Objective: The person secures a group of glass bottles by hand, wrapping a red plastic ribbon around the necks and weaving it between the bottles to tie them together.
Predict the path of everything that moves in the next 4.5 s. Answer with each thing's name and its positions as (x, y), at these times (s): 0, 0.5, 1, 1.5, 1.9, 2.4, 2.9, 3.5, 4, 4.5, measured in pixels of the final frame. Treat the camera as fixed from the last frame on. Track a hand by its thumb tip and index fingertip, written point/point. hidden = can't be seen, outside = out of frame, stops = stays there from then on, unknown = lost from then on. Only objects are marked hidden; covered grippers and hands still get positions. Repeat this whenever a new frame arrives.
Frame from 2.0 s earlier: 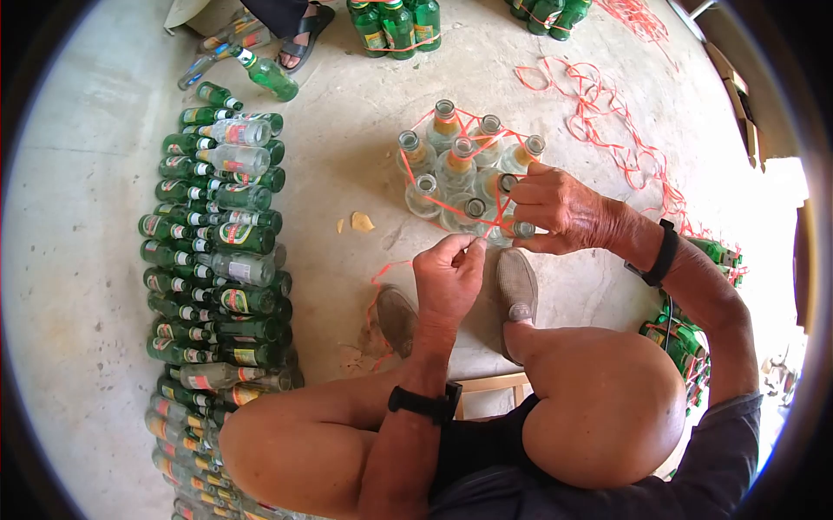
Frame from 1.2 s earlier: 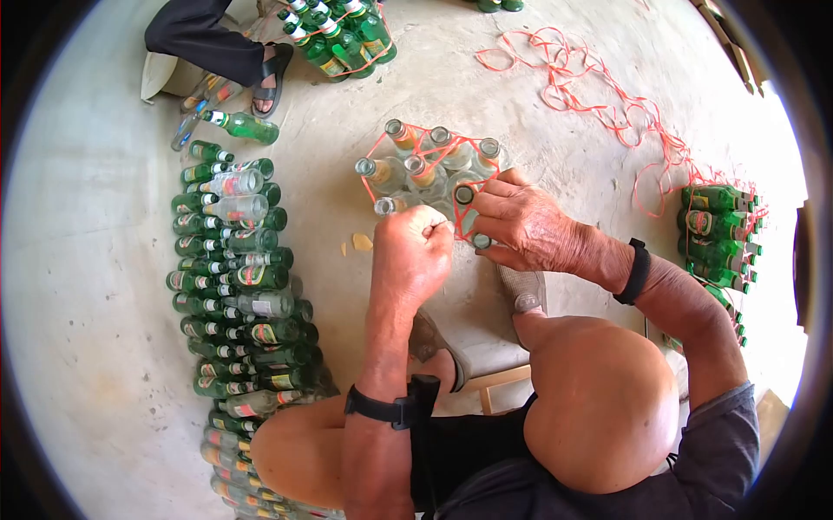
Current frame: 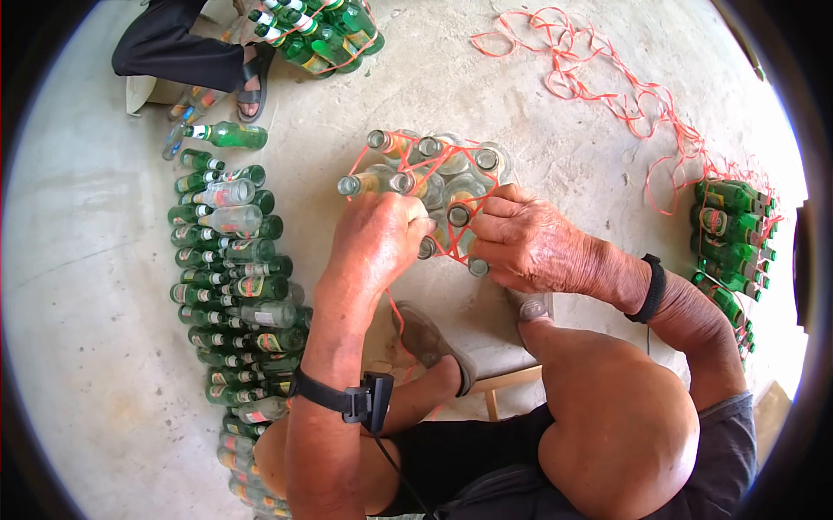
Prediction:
bundle of clear glass bottles: (429, 188) (429, 191) (425, 195) (421, 199) (421, 200) (414, 203) stops
red plastic ribbon: (440, 231) (425, 239) (404, 248) (401, 254) (404, 257) (402, 248) stops
left hand: (426, 222)/(415, 224) (416, 233)/(405, 235) (400, 254)/(393, 256) (396, 260)/(393, 266) (399, 263)/(398, 271) (403, 255)/(404, 256) (406, 245)/(408, 247) (411, 231)/(415, 242) stops
right hand: (501, 267)/(499, 256) (499, 267)/(499, 257) (503, 271)/(491, 252) (501, 269)/(489, 254) (500, 269)/(488, 252) (488, 279)/(479, 256) (428, 230)/(408, 230) (429, 237)/(405, 242) (417, 241)/(410, 238) (417, 240)/(415, 238)

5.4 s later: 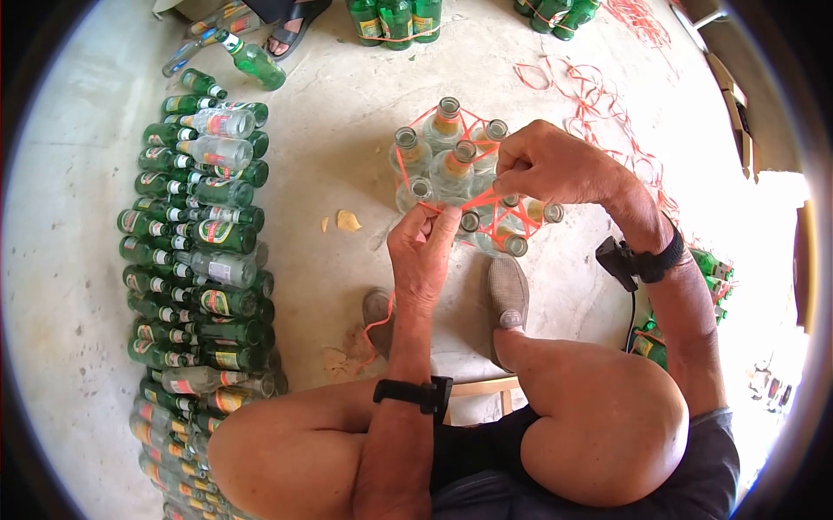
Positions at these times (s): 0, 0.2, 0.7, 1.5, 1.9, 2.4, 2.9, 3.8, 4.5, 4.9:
red plastic ribbon: (466, 205) (469, 205) (468, 206) (471, 205) (470, 204) (468, 205) (449, 215) (437, 211) (436, 211) (440, 218)
left hand: (454, 209)/(456, 216) (454, 206)/(456, 218) (453, 208)/(457, 211) (453, 206)/(459, 209) (455, 202)/(458, 213) (455, 203)/(456, 215) (435, 219)/(437, 220) (421, 207)/(422, 210) (422, 211)/(423, 213) (428, 222)/(427, 224)
right hand: (503, 187)/(518, 187) (517, 189)/(522, 190) (518, 192)/(518, 191) (521, 196)/(527, 195) (518, 184)/(525, 183) (521, 175)/(524, 175) (518, 181)/(518, 178) (505, 209)/(502, 190) (478, 238)/(466, 216) (493, 237)/(477, 218)

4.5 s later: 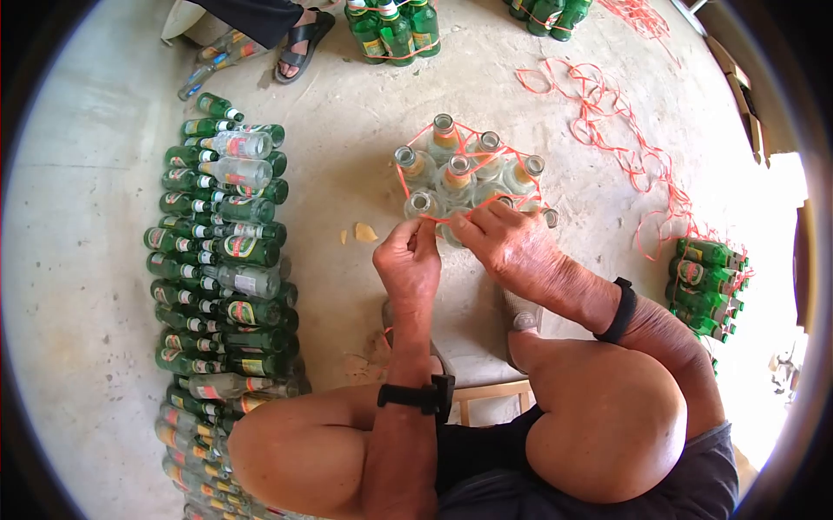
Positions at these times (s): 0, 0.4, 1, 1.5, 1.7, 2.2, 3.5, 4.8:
bundle of clear glass bottles: (471, 179) (471, 183) (478, 198) (485, 195) (484, 195) (485, 192) (494, 195) (481, 202)
red plastic ribbon: (440, 220) (443, 226) (471, 253) (475, 249) (475, 245) (466, 234) (440, 224) (428, 237)
left hand: (428, 221)/(429, 223) (433, 230)/(433, 232) (466, 261)/(464, 261) (463, 248)/(462, 248) (462, 237)/(462, 237) (452, 221)/(450, 222) (434, 222)/(425, 223) (422, 243)/(421, 251)
right hand: (480, 243)/(467, 223) (494, 241)/(477, 224) (518, 247)/(508, 238) (517, 256)/(498, 241) (517, 258)/(493, 236) (518, 259)/(491, 235) (520, 261)/(497, 238) (504, 257)/(491, 239)

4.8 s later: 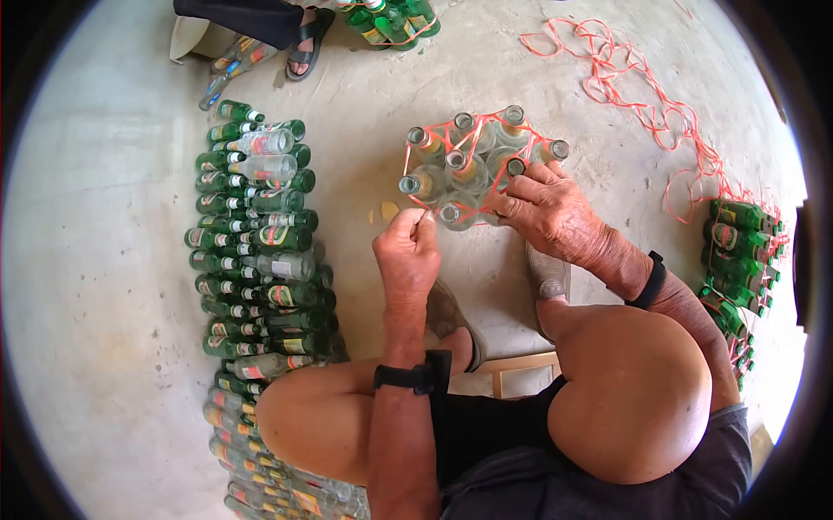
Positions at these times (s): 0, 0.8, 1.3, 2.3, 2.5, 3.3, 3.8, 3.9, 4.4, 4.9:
bundle of clear glass bottles: (479, 169) (475, 170) (462, 167) (460, 168) stops
left hand: (428, 215)/(428, 222) (431, 215)/(434, 216) (435, 208)/(436, 206) (439, 188)/(446, 203) (439, 188)/(444, 204) (439, 191)/(446, 199) (433, 195)/(445, 197) (433, 195)/(444, 195) (434, 202)/(444, 195) (435, 204)/(446, 195)
right hand: (510, 222)/(492, 204) (507, 219)/(491, 202) (466, 205)/(459, 197) (444, 196)/(438, 197) (450, 195)/(443, 194) (452, 188)/(457, 183) (463, 159)/(465, 154) (459, 157)/(462, 149) (456, 149)/(458, 137) (446, 143)/(448, 129)

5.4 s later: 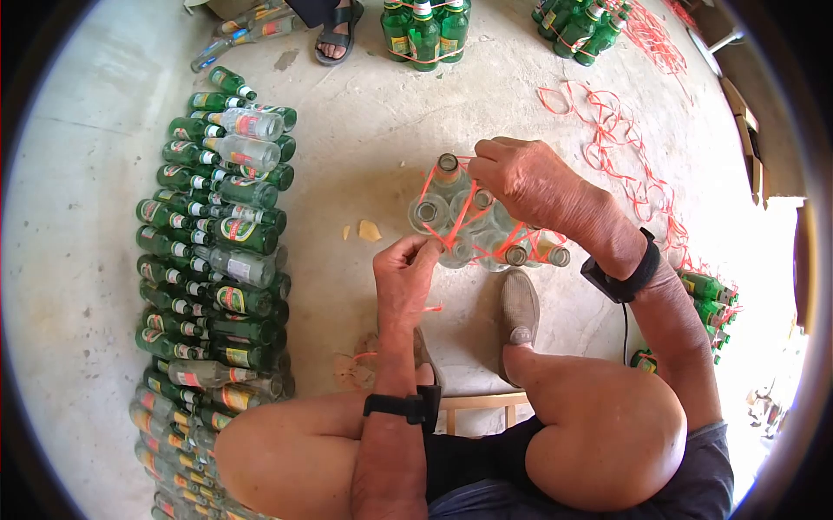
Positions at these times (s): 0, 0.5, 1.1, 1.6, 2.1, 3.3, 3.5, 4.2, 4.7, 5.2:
bundle of clear glass bottles: (479, 213) (479, 213) (492, 214) (503, 216) (509, 219) (492, 212) stops
red plastic ribbon: (448, 240) (445, 246) (434, 245) (438, 243) (442, 245) (432, 233) stops
left hand: (436, 244)/(439, 247) (430, 254)/(432, 261) (421, 257)/(422, 264) (418, 260)/(418, 263) (421, 252)/(416, 266) (403, 210)/(407, 240) (406, 209)/(409, 235) (404, 214)/(409, 234) (403, 210)/(407, 233) (413, 217)/(416, 242)
right hand: (492, 185)/(486, 177) (505, 200)/(501, 192) (487, 225)/(474, 195) (485, 219)/(484, 185) (480, 225)/(477, 175) (485, 219)/(484, 188) (486, 218)/(483, 187) (477, 247)/(490, 182) (490, 239)/(493, 182) (491, 239)/(492, 186)

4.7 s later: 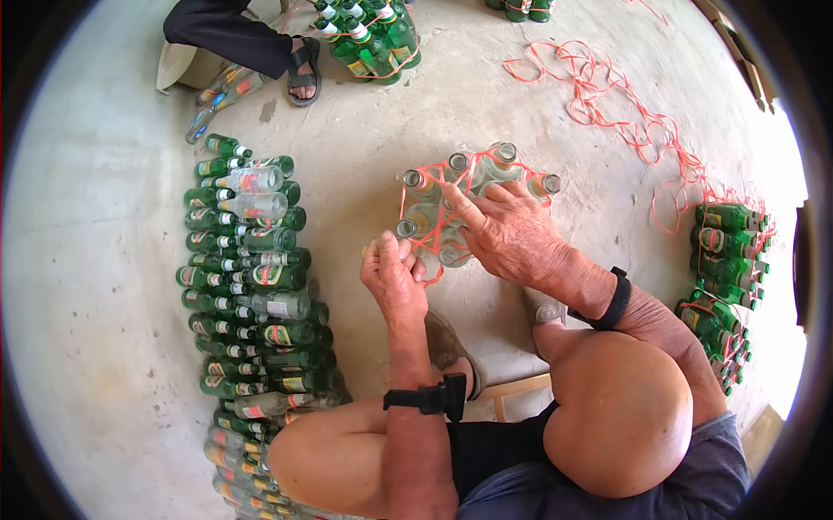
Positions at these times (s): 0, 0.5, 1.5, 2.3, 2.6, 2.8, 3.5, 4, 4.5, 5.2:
red plastic ribbon: (416, 243) (418, 245) (423, 208) (415, 208) (415, 205) (414, 202) (403, 203) stops
left hand: (384, 230)/(395, 248) (393, 235)/(402, 255) (420, 199)/(413, 215) (412, 201)/(398, 212) (416, 198)/(401, 216) (411, 198)/(397, 219) (400, 199)/(391, 218) (397, 196)/(393, 213) stops
right hand: (469, 234)/(451, 182) (471, 234)/(454, 186) (475, 239)/(454, 190) (477, 238)/(453, 189) (472, 240)/(453, 188) (478, 239)/(452, 186) (476, 234)/(452, 182) (471, 243)/(453, 188) (515, 247)/(499, 229) (501, 267)/(498, 224)

